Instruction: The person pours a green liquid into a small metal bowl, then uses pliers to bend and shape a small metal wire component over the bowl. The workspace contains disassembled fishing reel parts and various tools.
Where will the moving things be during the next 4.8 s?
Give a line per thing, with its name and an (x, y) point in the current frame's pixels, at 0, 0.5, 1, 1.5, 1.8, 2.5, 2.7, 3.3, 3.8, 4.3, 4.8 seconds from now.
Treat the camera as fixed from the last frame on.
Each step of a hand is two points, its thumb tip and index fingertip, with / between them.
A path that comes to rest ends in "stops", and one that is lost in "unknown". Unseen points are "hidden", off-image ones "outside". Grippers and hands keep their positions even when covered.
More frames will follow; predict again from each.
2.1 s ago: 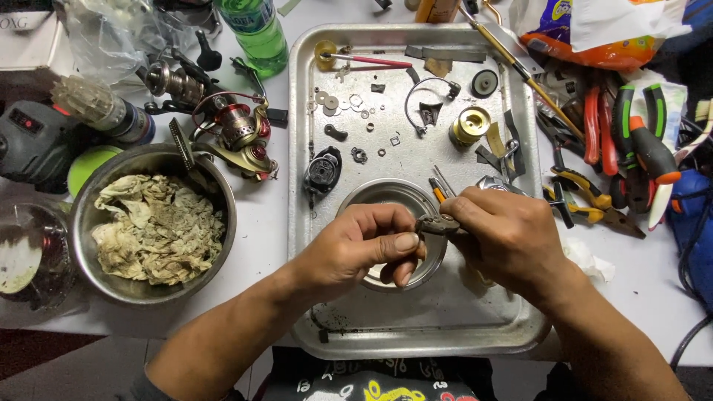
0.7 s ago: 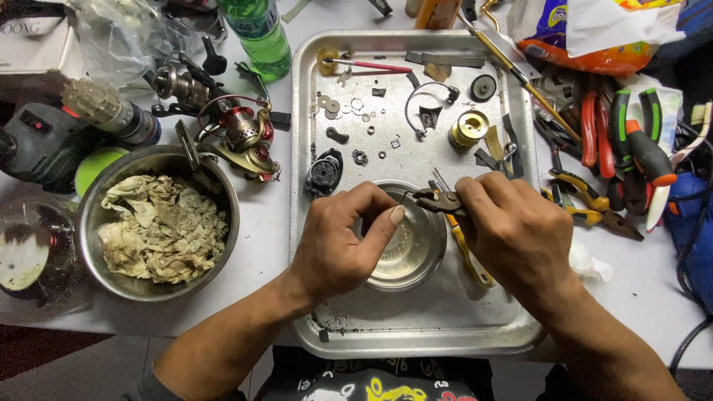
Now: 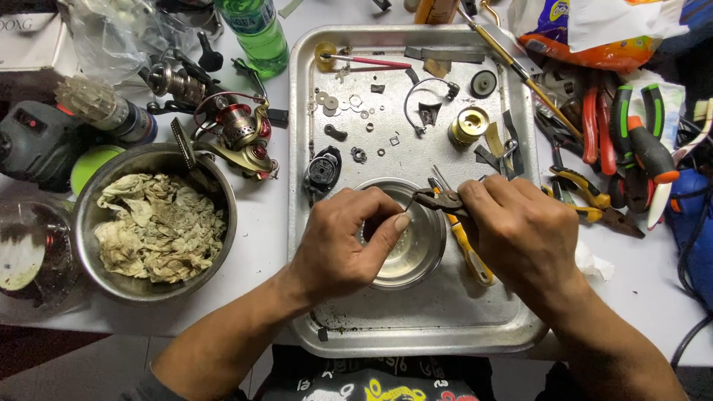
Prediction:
dark metal pliers: (451, 203) (423, 232) (446, 199) (446, 204) (446, 203) (447, 210) (447, 210) (446, 215) (444, 208) (446, 205) (458, 194)
left hand: (405, 217)/(403, 225) (403, 210)/(394, 225) (408, 218)/(403, 231) (397, 206)/(391, 225) (403, 211)/(398, 234) (409, 217)/(406, 238) (413, 221)/(398, 232) (411, 216)/(418, 239) (406, 213)/(408, 233) (413, 210)/(402, 219) (406, 210)/(404, 231)
right hand: (463, 194)/(471, 199) (449, 216)/(452, 224) (458, 206)/(465, 203) (458, 220)/(460, 209) (460, 219)/(456, 203) (458, 217)/(460, 215) (463, 218)/(465, 215) (453, 213)/(455, 213) (456, 217)/(464, 214) (461, 216)/(472, 216) (453, 196)/(454, 188)

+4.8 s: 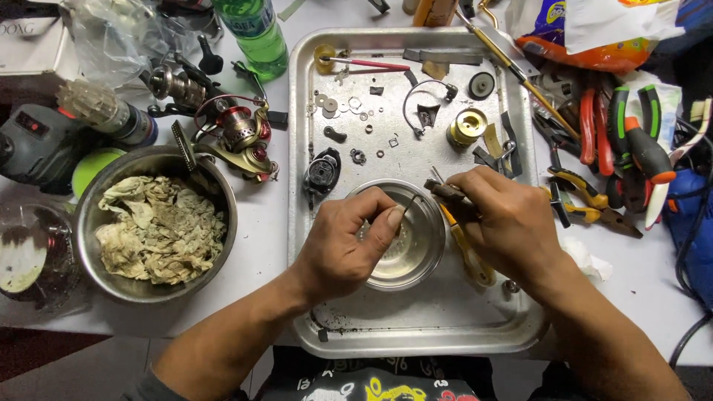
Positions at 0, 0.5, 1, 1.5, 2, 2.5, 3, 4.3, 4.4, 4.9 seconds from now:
dark metal pliers: (455, 196) (447, 210) (443, 220) (439, 221) (447, 207) (448, 220) (446, 207) (452, 219) (446, 209) (449, 227)
left hand: (402, 213)/(401, 233) (405, 223)/(394, 237) (392, 210)/(388, 224) (390, 204)/(391, 218) (393, 201)/(398, 211) (394, 203)/(396, 208) (399, 210)/(400, 220) (398, 210)/(401, 218) (402, 215)/(401, 222) (396, 205)/(400, 206)
right hand: (450, 198)/(451, 190) (453, 217)/(449, 206) (457, 225)/(457, 222) (453, 223)/(456, 222) (451, 226)/(447, 233) (439, 235)/(447, 253) (450, 220)/(463, 226) (446, 236)/(458, 253) (454, 232)/(461, 236) (437, 248)/(461, 276)

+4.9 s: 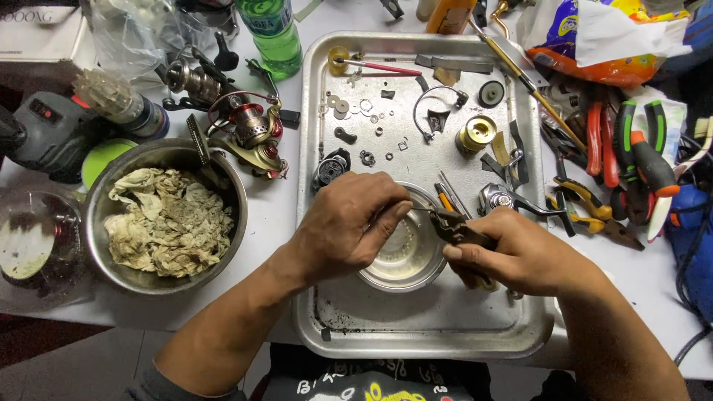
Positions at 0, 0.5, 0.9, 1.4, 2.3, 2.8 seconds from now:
dark metal pliers: (458, 231) (458, 215) (454, 215) (452, 220) (458, 202) (462, 206)
left hand: (408, 207)/(411, 208) (405, 220)/(400, 223) (409, 222)/(400, 225) (409, 221)/(401, 226) (406, 211)/(406, 220) (409, 215)/(399, 233)
right hand: (446, 251)/(468, 280) (464, 223)/(458, 211) (462, 224)/(460, 210) (460, 228)/(463, 222) (468, 188)/(468, 182) (467, 179)/(471, 164)

